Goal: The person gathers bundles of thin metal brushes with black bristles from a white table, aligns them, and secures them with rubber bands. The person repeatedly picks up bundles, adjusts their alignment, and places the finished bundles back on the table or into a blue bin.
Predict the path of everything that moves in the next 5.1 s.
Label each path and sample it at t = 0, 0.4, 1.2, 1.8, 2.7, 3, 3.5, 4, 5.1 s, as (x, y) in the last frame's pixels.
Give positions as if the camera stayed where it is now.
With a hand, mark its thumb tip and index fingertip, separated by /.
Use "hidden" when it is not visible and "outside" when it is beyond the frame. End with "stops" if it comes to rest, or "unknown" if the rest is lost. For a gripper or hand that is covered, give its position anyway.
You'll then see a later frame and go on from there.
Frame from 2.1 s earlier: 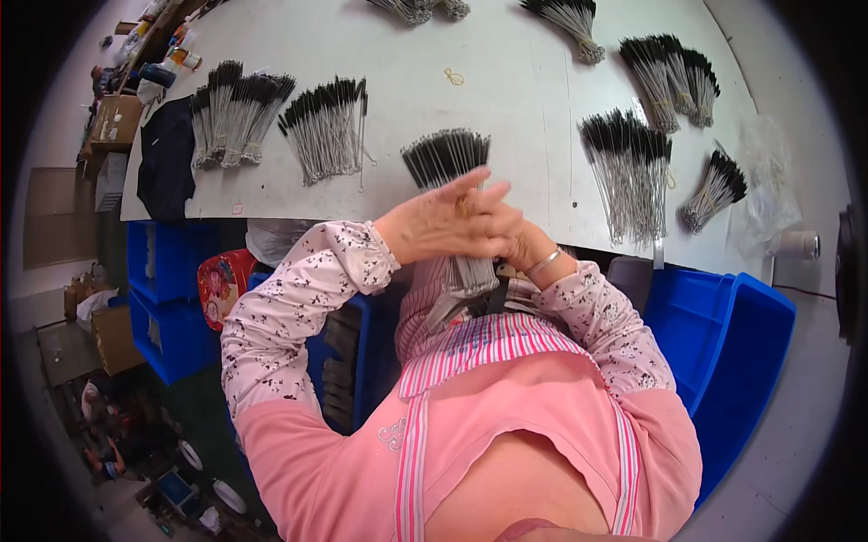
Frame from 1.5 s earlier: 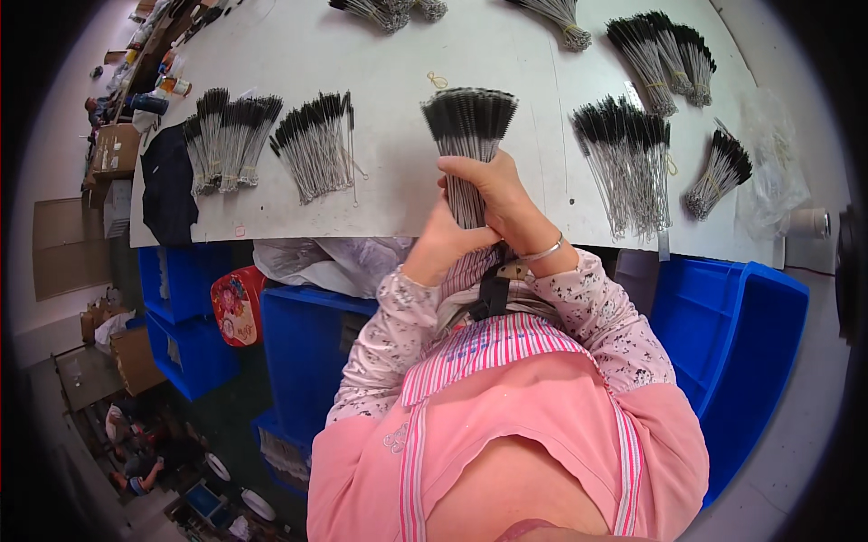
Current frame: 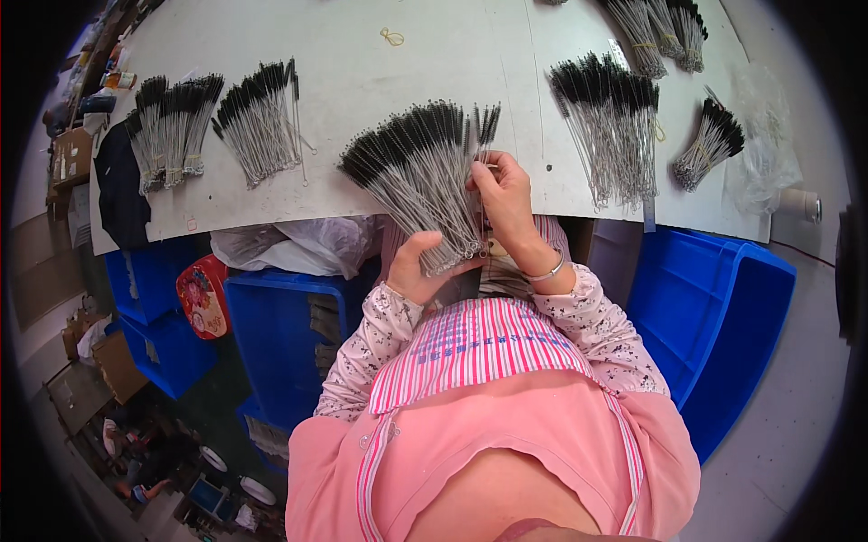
bundle of black-bristled wire brushes: (427, 179) (430, 181) (432, 181) (421, 189) (418, 189) (415, 190) (413, 191) (416, 191) (421, 186)
left hand: (436, 233)/(464, 210) (461, 227)/(465, 211) (447, 233)/(456, 214) (444, 237)/(452, 211) (426, 237)/(439, 213) (428, 237)/(445, 217) (430, 240)/(442, 216) (436, 233)/(449, 218) (424, 239)/(433, 212)
right hand: (472, 163)/(474, 163) (459, 179)/(460, 179) (474, 179)/(473, 181) (464, 187)/(474, 190) (470, 191)/(474, 190) (470, 195)/(470, 192) (475, 192)/(479, 190) (472, 185)/(477, 177) (459, 186)/(458, 183)

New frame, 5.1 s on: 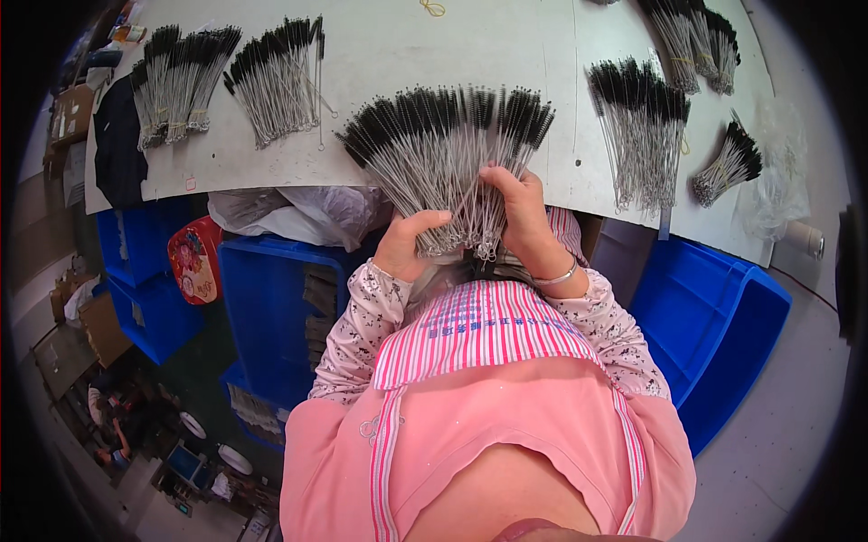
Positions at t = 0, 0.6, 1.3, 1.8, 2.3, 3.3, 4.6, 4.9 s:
left hand: (444, 219)/(454, 191) (448, 219)/(451, 191) (439, 198)/(446, 180) (434, 197)/(444, 181) (457, 199)/(455, 177) stops
right hand: (486, 168)/(484, 165) (467, 177)/(470, 171) (468, 173)/(471, 161) (484, 175)/(481, 165) (482, 174)/(484, 172) (486, 173)/(489, 169) (487, 163)/(487, 165) (483, 170)/(488, 168)

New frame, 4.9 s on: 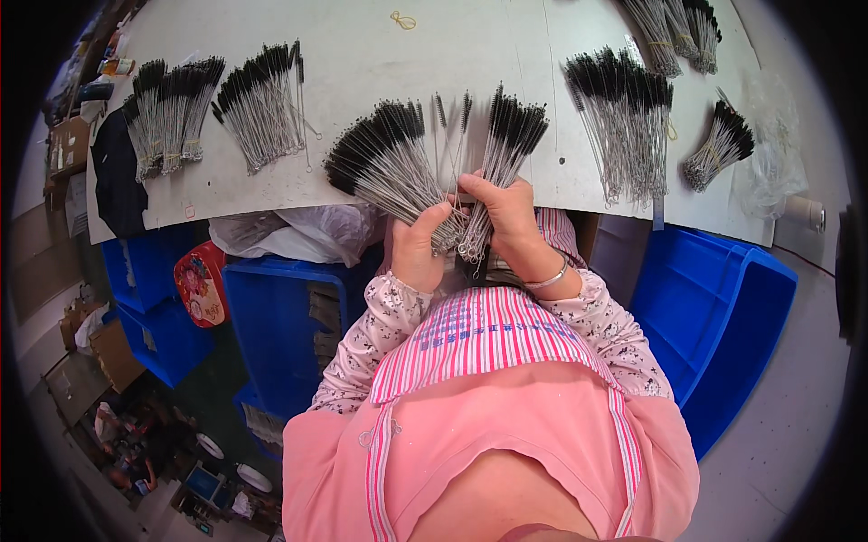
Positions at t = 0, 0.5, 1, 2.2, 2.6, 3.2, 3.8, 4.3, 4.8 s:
bundle of black-bristled wire brushes: (423, 176) (422, 176) (420, 168) (403, 163) (404, 158) (435, 137) (428, 155) (424, 153) (407, 151)
left hand: (444, 208)/(446, 192) (449, 209)/(444, 190) (451, 205)/(444, 183) (440, 189)/(430, 169) (452, 195)/(443, 175) (464, 182)/(450, 156) (441, 193)/(432, 169) (438, 201)/(423, 171) (436, 189)/(421, 163)
right hand: (467, 178)/(471, 176) (463, 177)/(471, 170) (469, 172)/(471, 165) (446, 158)/(445, 155) (448, 159)/(443, 154) (466, 153)/(457, 148) (462, 161)/(455, 154) (458, 152)/(447, 150) (464, 139)/(448, 144)

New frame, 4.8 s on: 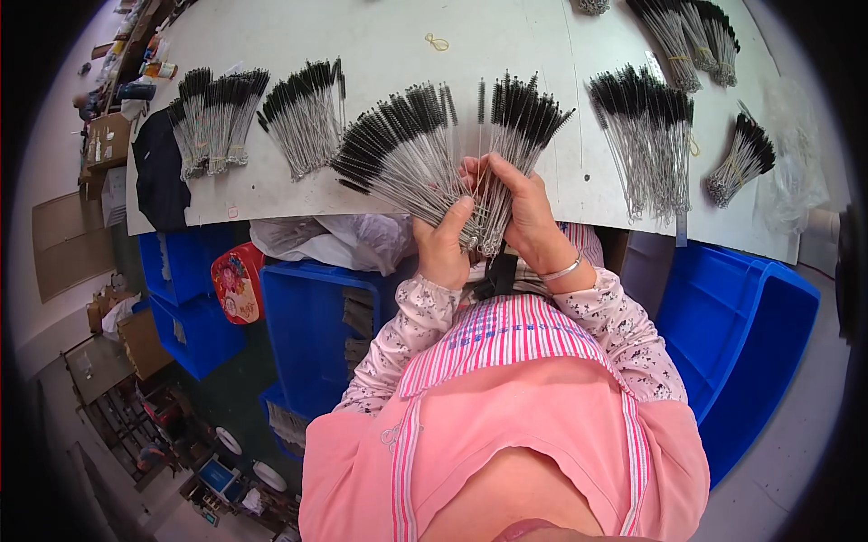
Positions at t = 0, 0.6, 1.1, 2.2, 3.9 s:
bundle of black-bristled wire brushes: (441, 165) (396, 199) (357, 181) (450, 142) (435, 163)
left hand: (467, 202)/(454, 177) (433, 204)/(421, 189) (417, 197)/(412, 202) (493, 220)/(494, 215) (466, 215)/(463, 204)
right hand: (494, 155)/(479, 161) (484, 145)/(480, 160) (445, 59)/(473, 29) (436, 163)/(431, 152) (453, 160)/(451, 153)

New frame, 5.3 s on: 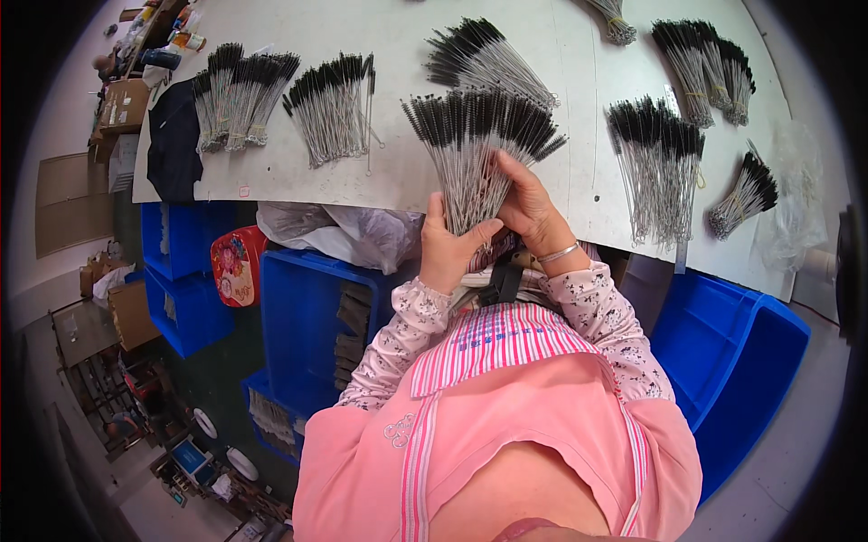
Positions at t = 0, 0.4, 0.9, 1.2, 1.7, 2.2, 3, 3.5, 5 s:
bundle of black-bristled wire brushes: (475, 160) (478, 165) (472, 165) (488, 168) (483, 60) (491, 60) (492, 76) (490, 181) (474, 143)
left hand: (492, 221)/(466, 189) (494, 222)/(467, 203) (494, 221)/(466, 194) (501, 238)/(470, 200) (493, 210)/(490, 196) (465, 208)/(466, 200) (484, 102)/(527, 48) (476, 202)/(499, 181) (528, 144)/(520, 130)
right hand: (499, 154)/(480, 152) (501, 157)/(481, 154) (498, 157)/(470, 144) (508, 179)/(459, 167) (478, 82)/(507, 62) (468, 80)/(505, 50) (513, 79)/(519, 65) (507, 212)/(525, 202) (430, 132)/(450, 123)

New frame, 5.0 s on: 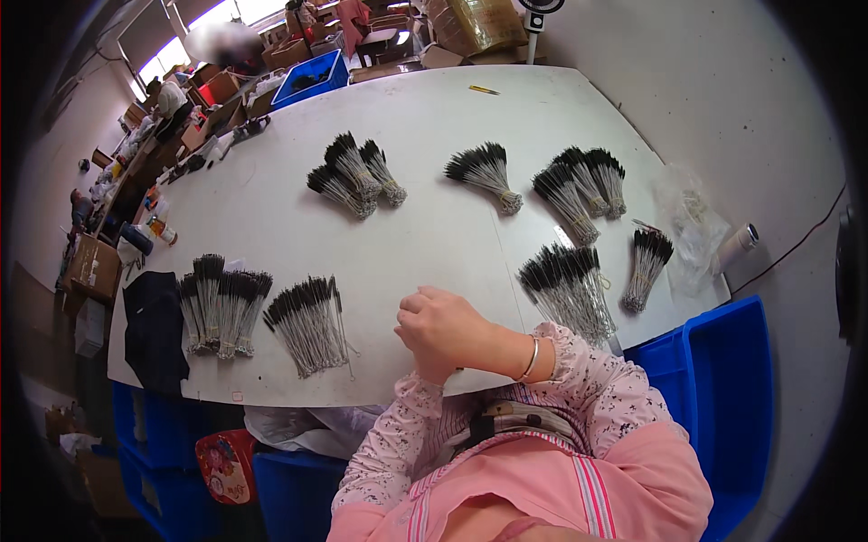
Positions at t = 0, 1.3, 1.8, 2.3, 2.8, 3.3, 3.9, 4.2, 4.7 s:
bundle of black-bristled wire brushes: (431, 339) (438, 322) (455, 338) (425, 380) (409, 395) (448, 378) (438, 369) (377, 371) (412, 339)
yellow rubber band: (605, 282) (602, 280) (478, 300) (439, 352) (420, 356) (439, 357) (424, 366) (371, 367) (414, 355)
left hand: (468, 326)/(460, 318) (457, 313)/(452, 319) (477, 336)/(473, 306) (448, 376)/(444, 363) (437, 412)/(428, 362) (445, 401)/(439, 373) (438, 395)/(430, 359) (396, 369)/(375, 344) (430, 363)/(397, 339)
right hand: (401, 339)/(412, 329) (609, 267)/(608, 268) (487, 294)/(486, 275) (451, 332)/(447, 333) (422, 334)/(409, 286) (440, 405)/(409, 339) (420, 346)/(427, 344) (483, 328)/(471, 347) (428, 351)/(422, 300)

